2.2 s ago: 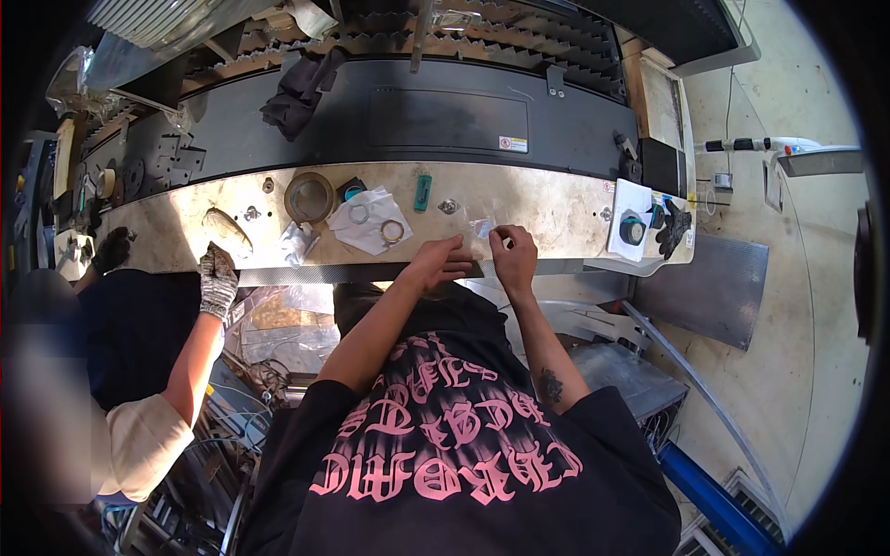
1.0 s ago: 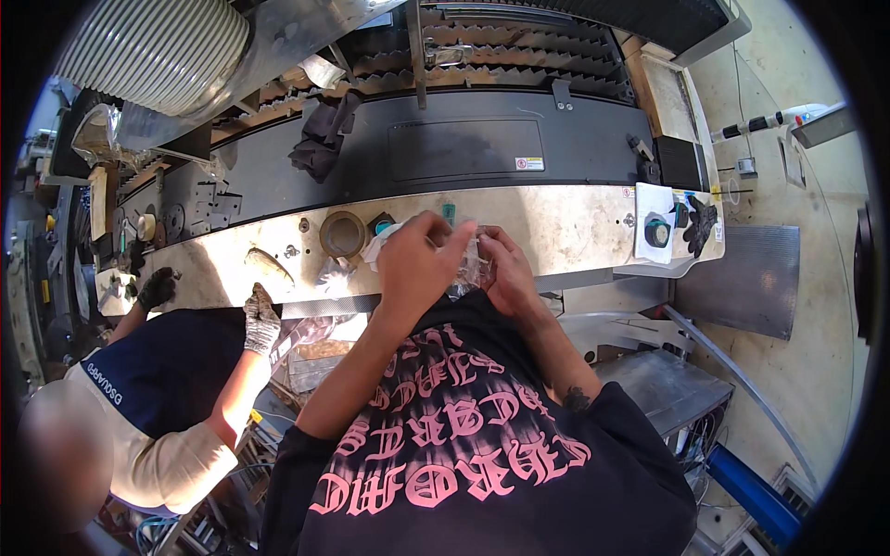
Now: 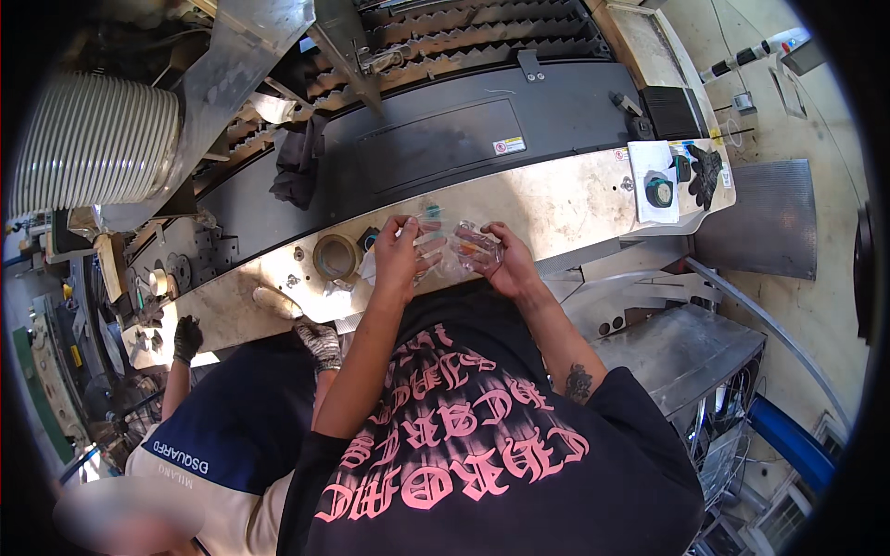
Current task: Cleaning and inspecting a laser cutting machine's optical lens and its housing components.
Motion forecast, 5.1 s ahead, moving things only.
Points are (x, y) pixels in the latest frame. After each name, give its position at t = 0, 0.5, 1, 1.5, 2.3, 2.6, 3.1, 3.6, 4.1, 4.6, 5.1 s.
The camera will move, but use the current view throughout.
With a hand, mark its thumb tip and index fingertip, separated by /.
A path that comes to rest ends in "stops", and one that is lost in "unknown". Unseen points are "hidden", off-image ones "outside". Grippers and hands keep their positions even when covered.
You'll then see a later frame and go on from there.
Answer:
clear plastic bag: (456, 247) (482, 234) (495, 235) (496, 237) (494, 238) (498, 237) stops
amber optical lens: (470, 252) (507, 242) (512, 232) stops
silver metal lens holder with tab: (417, 265) (417, 265) (417, 265) (417, 265) (417, 265) (417, 265) (420, 264) (415, 267) (416, 268) (411, 243) (483, 233)
left hand: (413, 217)/(420, 221) (440, 221)/(443, 226) (449, 228)/(450, 234) (444, 229)/(445, 234) (440, 223)/(435, 228) (389, 231)/(385, 232) (423, 283)/(408, 276) (414, 277)/(407, 275) (413, 281)/(404, 279) (407, 260)/(406, 257) (475, 246)/(475, 242)
right hand: (494, 226)/(483, 227) (529, 220)/(521, 219) (539, 227)/(544, 221) (543, 227)/(554, 217) (542, 231)/(557, 222) (546, 298)/(553, 294) (554, 335)/(549, 330) (575, 343)/(564, 304) (551, 336)/(521, 331) (527, 242)/(539, 226) (513, 241)/(530, 224)

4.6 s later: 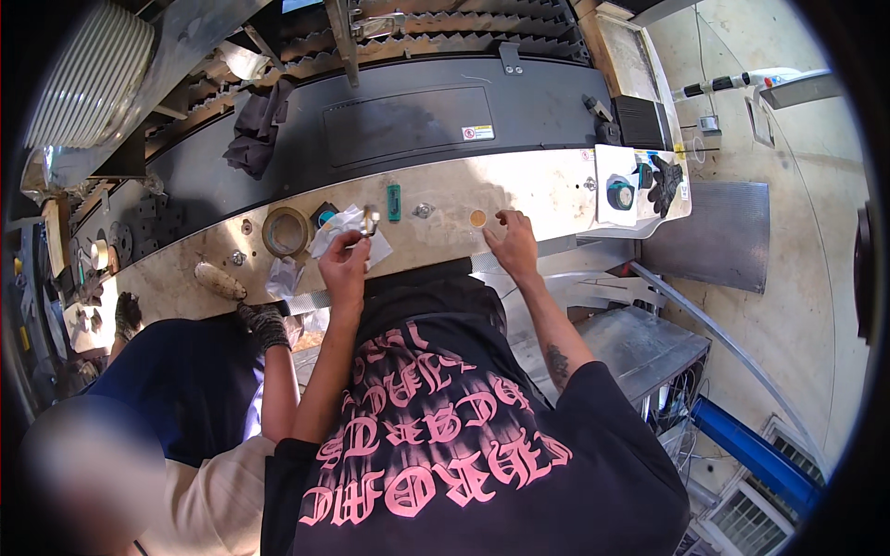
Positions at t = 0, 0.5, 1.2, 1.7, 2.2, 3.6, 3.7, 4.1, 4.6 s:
amber optical lens: (478, 218) (477, 218) (477, 219) (482, 220) (488, 222) (484, 226) (487, 226) (499, 222) (447, 232)
silver metal lens holder with tab: (369, 222) (444, 218) (439, 218) (436, 218) (437, 219) (460, 262) (460, 262) (473, 245) (443, 236)
left hand: (363, 240)/(362, 236) (433, 231)/(433, 227) (427, 232)/(428, 227) (425, 232)/(425, 226) (425, 233)/(425, 228) (443, 263)/(441, 256) (443, 262)/(441, 256) (454, 254)/(454, 241) (419, 250)/(413, 233)
right hand: (486, 231)/(499, 216) (470, 230)/(489, 213) (473, 228)/(487, 214) (476, 228)/(489, 214) (483, 230)/(495, 217) (479, 236)/(489, 221) (481, 235)/(491, 221) (498, 234)/(507, 212) (467, 251)/(458, 208)

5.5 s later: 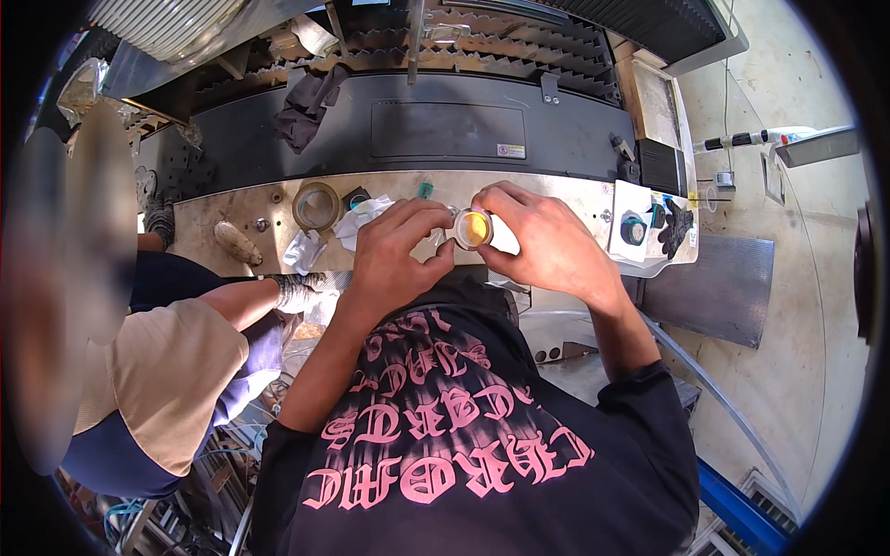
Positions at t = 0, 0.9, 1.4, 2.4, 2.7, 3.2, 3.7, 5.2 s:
amber optical lens: (476, 227) (468, 223) (437, 211) (306, 274) (308, 280) (306, 275) (325, 262) (357, 258)
silver metal lens holder with tab: (473, 229) (466, 226) (437, 211) (306, 275) (308, 281) (307, 276) (326, 263) (356, 260)
thin silver retaining ring: hidden hidden hidden hidden hidden (365, 223) (331, 255) (346, 261)
left hand: (441, 241)/(445, 224) (439, 242)/(438, 223) (413, 235)/(406, 214) (302, 299)/(287, 296) (305, 302)/(288, 299) (304, 297)/(288, 294) (316, 289)/(301, 278) (340, 283)/(325, 270)
right hand: (489, 246)/(486, 212) (487, 246)/(479, 202) (489, 226)/(481, 179) (371, 222)/(380, 201) (364, 231)/(377, 207) (366, 233)/(380, 211) (360, 262)/(336, 221) (374, 267)/(351, 231)

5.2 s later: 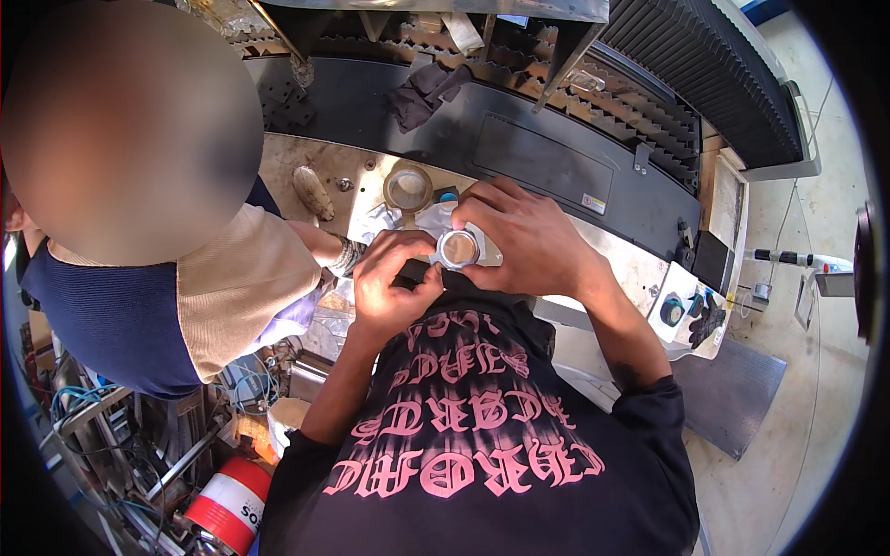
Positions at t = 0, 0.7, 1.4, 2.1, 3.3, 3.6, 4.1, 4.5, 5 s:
amber optical lens: (459, 249) (436, 224) (388, 108) (376, 70) hidden hidden hidden hidden hidden
silver metal lens holder with tab: (458, 250) (436, 226) (388, 108) (377, 72) hidden hidden (423, 7) stops
thin silver retaining ring: (459, 247) (436, 224) (388, 107) (376, 70) hidden hidden hidden hidden hidden
left hand: (432, 266)/(428, 249) (411, 245)/(404, 231) (381, 132)/(371, 121) (371, 91)/(361, 85) (420, 20)/(411, 18) (424, 32)/(415, 30) (425, 14)/(415, 13) stops
right hand: (475, 263)/(470, 223) (515, 241)/(517, 206) (464, 154)/(469, 129) (424, 26)/(449, 7) (502, 185)/(498, 174) (491, 189)/(486, 178) (488, 192)/(484, 180) (487, 195)/(483, 182) (478, 193)/(474, 183)

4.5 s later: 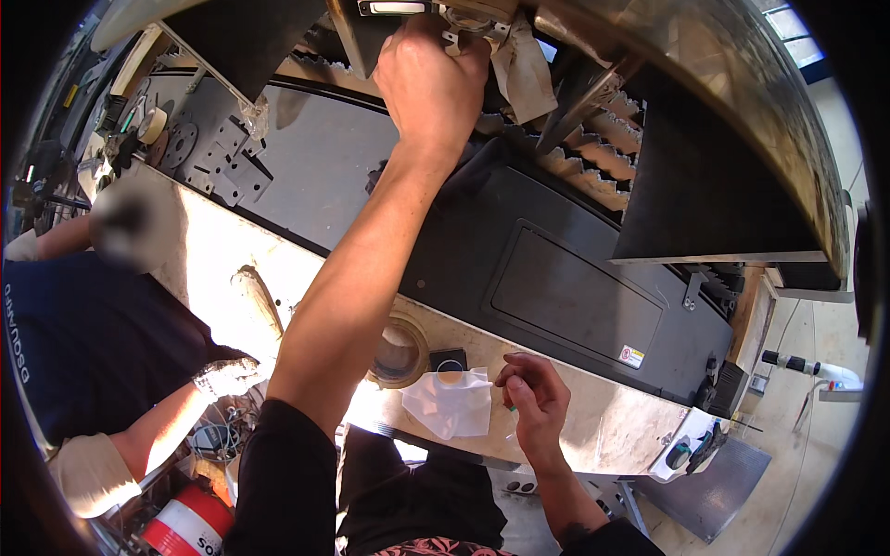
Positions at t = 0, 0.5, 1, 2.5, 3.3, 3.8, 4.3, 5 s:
silver metal lens holder with tab: (464, 29) (465, 27) hidden hidden hidden (470, 13) (473, 12) (443, 40)
left hand: (468, 38)/(446, 33) (472, 31)/(450, 28) (458, 29)/(469, 65) (441, 19)/(454, 32) (451, 33)/(452, 45) (460, 26)/(446, 15) (466, 22)/(441, 5) (425, 61)/(408, 53)
right hand: (511, 380)/(508, 357) (499, 379)/(495, 358) (506, 377)/(502, 356) (504, 421)/(505, 395) (483, 432)/(482, 406) (400, 506)/(397, 500) (412, 471)/(415, 467) (413, 467)/(418, 462)

